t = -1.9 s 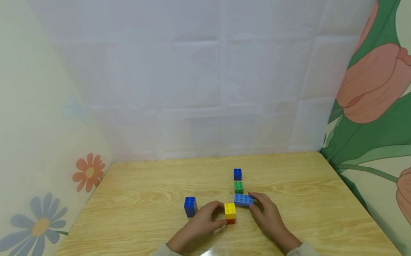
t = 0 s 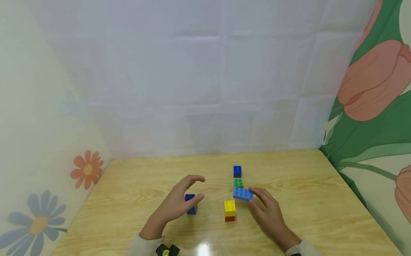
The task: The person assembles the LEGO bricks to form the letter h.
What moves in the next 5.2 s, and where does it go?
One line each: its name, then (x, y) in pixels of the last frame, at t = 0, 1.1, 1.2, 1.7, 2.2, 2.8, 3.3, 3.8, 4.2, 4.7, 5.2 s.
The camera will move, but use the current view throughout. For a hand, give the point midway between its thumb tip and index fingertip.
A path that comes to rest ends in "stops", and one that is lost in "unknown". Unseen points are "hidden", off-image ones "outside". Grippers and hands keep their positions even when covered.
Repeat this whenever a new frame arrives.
tall dark blue brick stack: (191, 203) (190, 203) (191, 203) (191, 203) (196, 205) (203, 209) (209, 211) (212, 212) (214, 214) stops
long light blue brick: (243, 193) (244, 192) (244, 192) (242, 191) (234, 190) (227, 194) (223, 198) (221, 199) (220, 202) stops
left hand: (192, 185) (180, 198) (180, 198) (181, 200) (185, 203) (192, 207) (197, 209) (199, 210) stops
right hand: (235, 192) (237, 191) (237, 191) (234, 190) (227, 189) (221, 193) (217, 197) (214, 199) stops

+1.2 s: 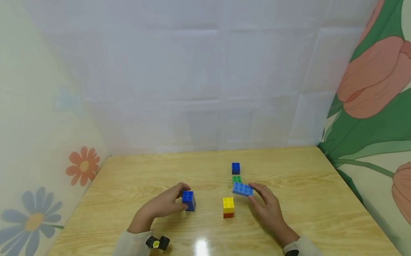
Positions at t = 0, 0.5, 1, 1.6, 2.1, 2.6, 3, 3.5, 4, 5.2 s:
tall dark blue brick stack: (189, 201) (190, 201) (194, 203) (201, 206) (207, 208) (211, 209) (212, 211) stops
long light blue brick: (243, 189) (240, 188) (232, 188) (226, 191) (222, 196) (220, 197) (219, 199) stops
left hand: (178, 195) (179, 197) (184, 200) (190, 204) (196, 207) (198, 207) stops
right hand: (235, 188) (233, 187) (225, 187) (220, 190) (215, 194) (213, 196) stops

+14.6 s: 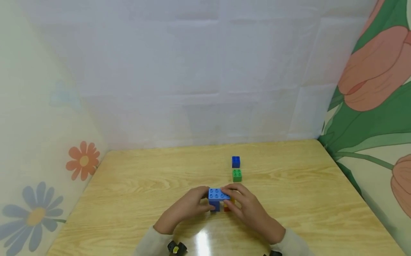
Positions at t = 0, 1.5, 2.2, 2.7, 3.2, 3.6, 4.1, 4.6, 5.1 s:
right hand: (209, 195) (209, 195) (213, 189) (218, 173) (220, 171) (224, 170) stops

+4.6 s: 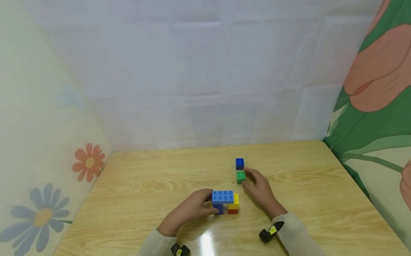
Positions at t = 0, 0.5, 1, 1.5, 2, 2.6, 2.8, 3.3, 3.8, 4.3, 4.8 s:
green square brick: (241, 177) (241, 177) (241, 177) (242, 175) (238, 170) (230, 173) (229, 175) (222, 180) (217, 187) stops
right hand: (229, 173) (229, 174) (229, 174) (230, 171) (228, 168) (221, 171) (220, 173) (213, 178) (208, 184) stops

